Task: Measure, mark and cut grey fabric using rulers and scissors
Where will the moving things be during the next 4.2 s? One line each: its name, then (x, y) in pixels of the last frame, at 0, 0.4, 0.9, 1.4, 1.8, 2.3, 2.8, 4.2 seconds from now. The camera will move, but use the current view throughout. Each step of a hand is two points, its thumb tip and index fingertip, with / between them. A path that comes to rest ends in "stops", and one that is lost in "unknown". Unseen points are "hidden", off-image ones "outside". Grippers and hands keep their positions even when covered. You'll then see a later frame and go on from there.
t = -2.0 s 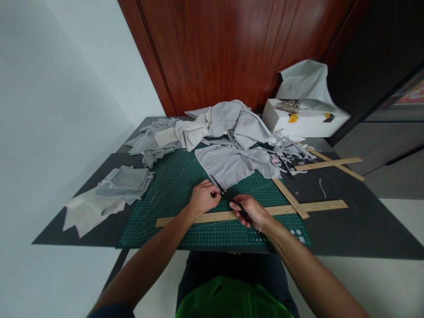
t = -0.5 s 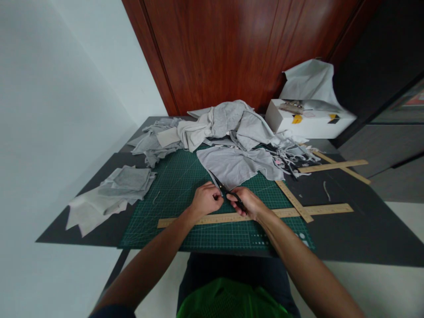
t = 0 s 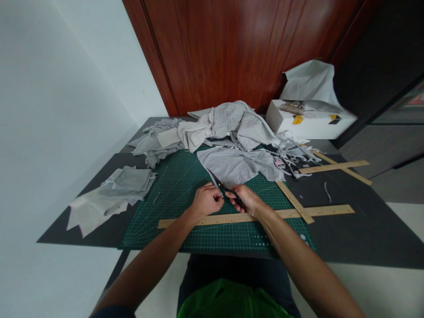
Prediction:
black scissors: (224, 189) (223, 187) (222, 185) (228, 190) (242, 177) (241, 172) (242, 171) (232, 197)
grey fabric panel: (236, 165) (236, 166) (235, 165) (236, 165) (236, 167) (237, 173) (242, 176) (240, 175)
thin grey fabric strip: hidden hidden hidden (207, 174) (204, 176) (210, 186) (210, 191) hidden
left hand: (219, 197)/(218, 202) (219, 198)/(219, 201) (218, 199)/(219, 202) (210, 187)/(211, 188) (199, 172)/(196, 172) (208, 179)/(209, 181) (206, 167)/(213, 167) (208, 192)/(207, 191)
right hand: (225, 195)/(231, 198) (222, 191)/(228, 196) (221, 189)/(227, 193) (229, 195)/(236, 197) (241, 184)/(245, 184) (241, 183)/(245, 182) (241, 180)/(245, 179) (233, 201)/(240, 211)

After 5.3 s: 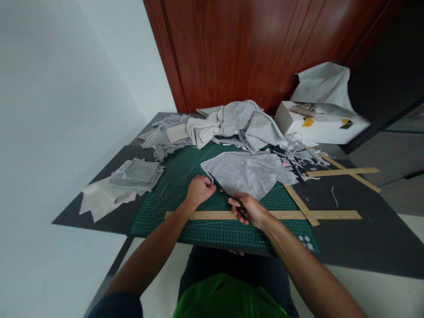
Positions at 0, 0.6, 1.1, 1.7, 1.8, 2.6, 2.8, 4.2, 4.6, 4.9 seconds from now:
black scissors: (228, 196) (227, 197) (227, 196) (225, 193) (224, 193) (222, 190) (221, 189) (217, 184) stops
right hand: (226, 200)/(232, 206) (225, 202)/(231, 206) (227, 204)/(232, 206) (226, 201)/(230, 204) (226, 200)/(229, 203) (222, 196)/(226, 200) (220, 194)/(225, 199) (215, 187)/(220, 191) stops

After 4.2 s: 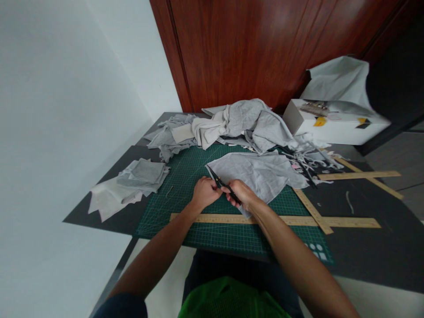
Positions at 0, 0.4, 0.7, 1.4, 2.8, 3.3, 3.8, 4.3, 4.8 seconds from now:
black scissors: (223, 185) (222, 183) (222, 184) (249, 172) (268, 165) (265, 164) (261, 161) (259, 161) (251, 167)
grey fabric panel: (253, 176) (254, 175) (253, 175) (250, 178) (251, 196) (243, 183) (238, 176) (241, 178) (239, 168)
thin grey fabric strip: hidden (207, 172) (207, 171) (211, 177) (198, 183) stops
left hand: (220, 189)/(214, 194) (218, 189)/(214, 194) (219, 188)/(214, 194) (198, 169)/(199, 172) (252, 164)/(254, 163) (238, 149)/(236, 146) unknown
right hand: (221, 188)/(226, 194) (220, 186)/(224, 192) (220, 187)/(224, 192) (246, 186)/(246, 180) (263, 176)/(265, 172) (259, 176)/(263, 172) (260, 176)/(264, 169) (260, 177)/(261, 168) (248, 179)/(251, 176)

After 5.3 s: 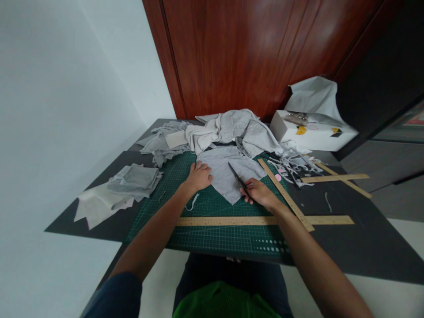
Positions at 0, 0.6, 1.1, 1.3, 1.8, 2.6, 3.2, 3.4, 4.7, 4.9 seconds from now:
black scissors: (240, 181) (250, 189) (247, 192) (249, 188) (251, 180) (251, 208) (243, 211) stops
left hand: (212, 176)/(212, 173) (225, 186)/(227, 174) (221, 184)/(224, 186) (224, 178)/(227, 171) (224, 171)/(224, 162) (218, 189)/(221, 192) (220, 193)/(219, 199) stops
right hand: (241, 190)/(243, 188) (251, 194)/(255, 192) (251, 198)/(253, 195) (250, 194)/(250, 190) (249, 185)/(251, 182) (255, 207)/(256, 208) (248, 214)/(248, 215) (246, 214)/(246, 214) stops

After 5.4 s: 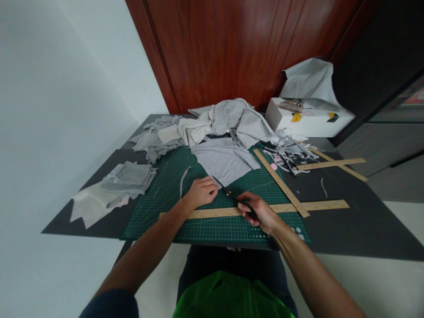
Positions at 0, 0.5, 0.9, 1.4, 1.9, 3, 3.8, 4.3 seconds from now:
black scissors: (233, 197) (231, 196) (230, 195) (228, 193) (226, 192) (223, 186) (220, 183) (217, 181)
right hand: (236, 205)/(238, 201) (236, 205)/(235, 200) (233, 203)/(234, 199) (231, 201)/(231, 197) (229, 198)/(230, 195) (227, 192)/(227, 189) (222, 189)/(223, 186) (220, 186)/(221, 184)

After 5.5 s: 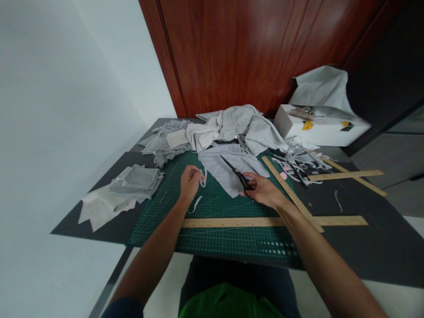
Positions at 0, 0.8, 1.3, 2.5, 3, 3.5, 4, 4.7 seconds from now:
black scissors: (239, 175) (247, 183) hidden (237, 169) (237, 176) (228, 204) (223, 203) (221, 200)
grey fabric panel: (232, 167) (237, 178) (238, 179) (235, 179) (235, 179) stops
thin grey fabric strip: (203, 178) (205, 187) (206, 192) (202, 192) (201, 196) stops
left hand: (201, 172)/(198, 171) (215, 183)/(217, 186) (213, 174)/(217, 170) (198, 191)/(199, 191) (202, 181)/(202, 180) (203, 184)/(202, 183) (202, 184)/(202, 181) (204, 185)/(201, 193)
right hand: (242, 194)/(240, 176) (254, 197)/(248, 183) unknown

